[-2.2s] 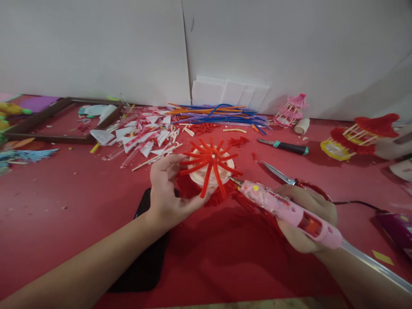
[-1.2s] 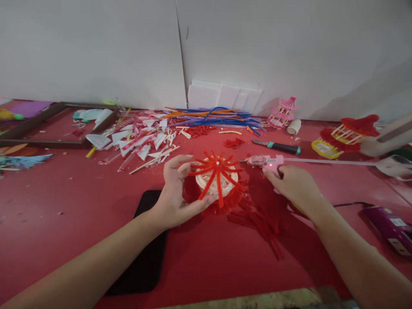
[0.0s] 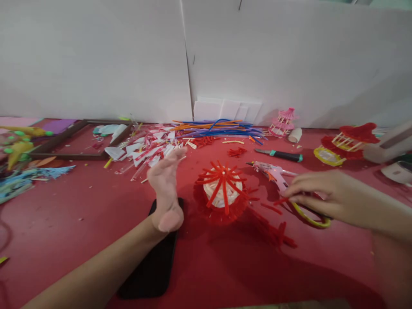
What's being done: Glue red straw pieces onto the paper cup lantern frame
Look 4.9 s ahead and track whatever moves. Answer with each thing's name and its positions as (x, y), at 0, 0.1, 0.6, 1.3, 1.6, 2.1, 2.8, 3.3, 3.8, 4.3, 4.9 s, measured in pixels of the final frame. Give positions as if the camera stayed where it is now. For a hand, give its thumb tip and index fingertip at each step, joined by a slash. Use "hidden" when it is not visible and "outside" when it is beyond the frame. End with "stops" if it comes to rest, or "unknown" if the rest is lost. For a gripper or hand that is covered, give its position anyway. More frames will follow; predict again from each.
short red straw piece: (281, 201) (280, 180) (248, 161) (259, 182) (249, 180) (249, 165) (248, 182) (248, 183) (239, 192) stops
left hand: (190, 218)/(181, 158) (171, 179)/(166, 149) (240, 164)/(239, 167) (240, 171)/(241, 187) (232, 165)/(234, 182) (223, 159)/(229, 168) (223, 157)/(231, 173) (228, 160)/(233, 178) (205, 149)/(212, 149) (216, 155)/(220, 151) (215, 161)/(222, 154)
right hand: (291, 196)/(285, 202) (290, 181)/(289, 183) (257, 165)/(256, 171) (249, 197)/(268, 196) (261, 193)/(258, 194) (268, 161)/(269, 167) (264, 189)/(261, 195) (263, 190)/(261, 198) (248, 203)/(255, 220) (244, 199)/(247, 214) (241, 198)/(242, 206)

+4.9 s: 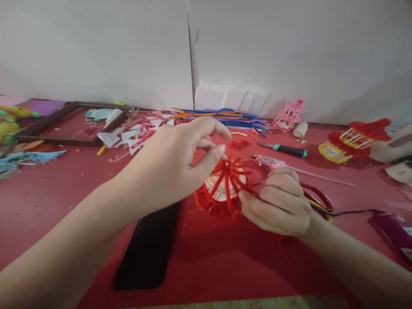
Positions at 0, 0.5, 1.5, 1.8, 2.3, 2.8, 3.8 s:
red lantern frame with cream base: (224, 185) (224, 185) (227, 180) (227, 180) (227, 179) (225, 180) (221, 176)
left hand: (218, 150)/(226, 143) (215, 149)/(227, 140) (222, 169)/(229, 149) (223, 169)/(231, 150) (223, 169)/(231, 152) (222, 175)/(231, 152) (215, 194)/(215, 152)
right hand: (244, 192)/(244, 201) (243, 194)/(242, 201) (244, 194)/(242, 202) (243, 197)/(242, 204) (245, 197)/(240, 200) (249, 194)/(241, 198) (280, 177)/(286, 181)

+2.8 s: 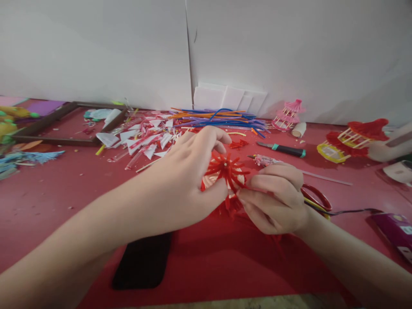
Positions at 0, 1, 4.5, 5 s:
pink hot glue gun: (271, 161) (273, 167) (300, 175) (275, 166)
left hand: (220, 175)/(229, 153) (214, 194)/(214, 152) (206, 184)/(209, 152) unknown
right hand: (247, 194)/(239, 198) (279, 177)/(285, 180) (290, 189)/(288, 175) (279, 169)/(289, 180)

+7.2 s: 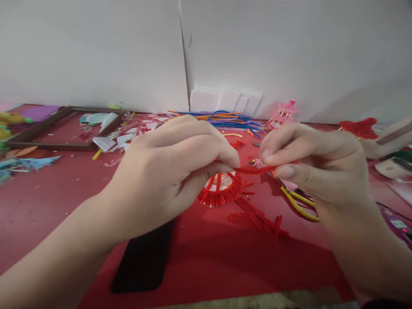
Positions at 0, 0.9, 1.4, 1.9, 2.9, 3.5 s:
red lantern frame with cream base: (218, 184) (218, 184) (215, 176) (216, 176) (217, 175) (224, 175)
short red straw piece: (260, 170) (227, 179) (226, 176) (226, 176) (226, 173) (227, 179)
left hand: (219, 155)/(234, 176) (192, 151)/(211, 137) (199, 159)/(212, 153) (205, 158)/(216, 153) (210, 159)/(218, 154) (218, 169)/(222, 163)
right hand: (272, 171)/(270, 176) (237, 194)/(237, 203) (238, 190)/(233, 198) (238, 186)/(232, 193) (233, 184)/(232, 188) (230, 192)/(228, 196)

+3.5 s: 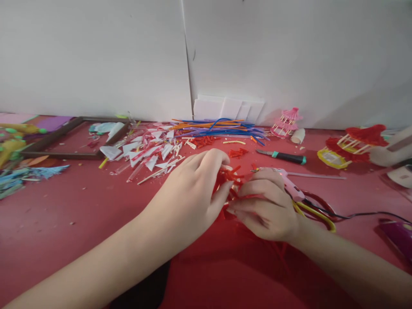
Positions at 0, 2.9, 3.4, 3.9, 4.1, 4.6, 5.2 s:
short red straw piece: hidden hidden hidden hidden hidden (250, 210) (277, 197)
left hand: (222, 180)/(226, 175) (207, 219)/(200, 165) (224, 223)/(194, 168) (205, 210)/(192, 199) (219, 242)/(223, 248) (235, 241)/(240, 237) (222, 222)/(223, 227)

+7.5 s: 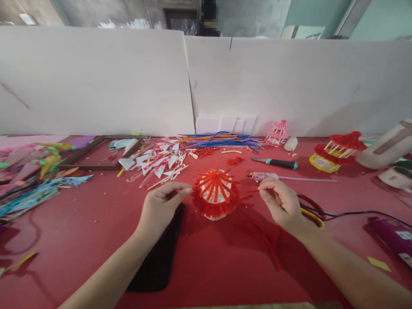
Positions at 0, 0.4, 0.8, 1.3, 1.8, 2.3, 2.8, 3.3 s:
red lantern frame with cream base: (215, 193) (215, 193) (215, 193) (210, 193) (205, 193) (212, 192) stops
short red straw piece: (252, 191) (253, 191) (253, 189) (253, 190) (252, 189) (243, 200) (243, 204) (239, 217)
left hand: (191, 189)/(188, 191) (173, 179)/(173, 184) (186, 182)/(179, 184) unknown
right hand: (261, 191)/(259, 195) (261, 191)/(258, 193) (261, 190)/(258, 193) (261, 190)/(258, 193) (260, 190)/(257, 192) (250, 199)/(248, 204) (231, 203)/(233, 204) (209, 219)/(207, 217)

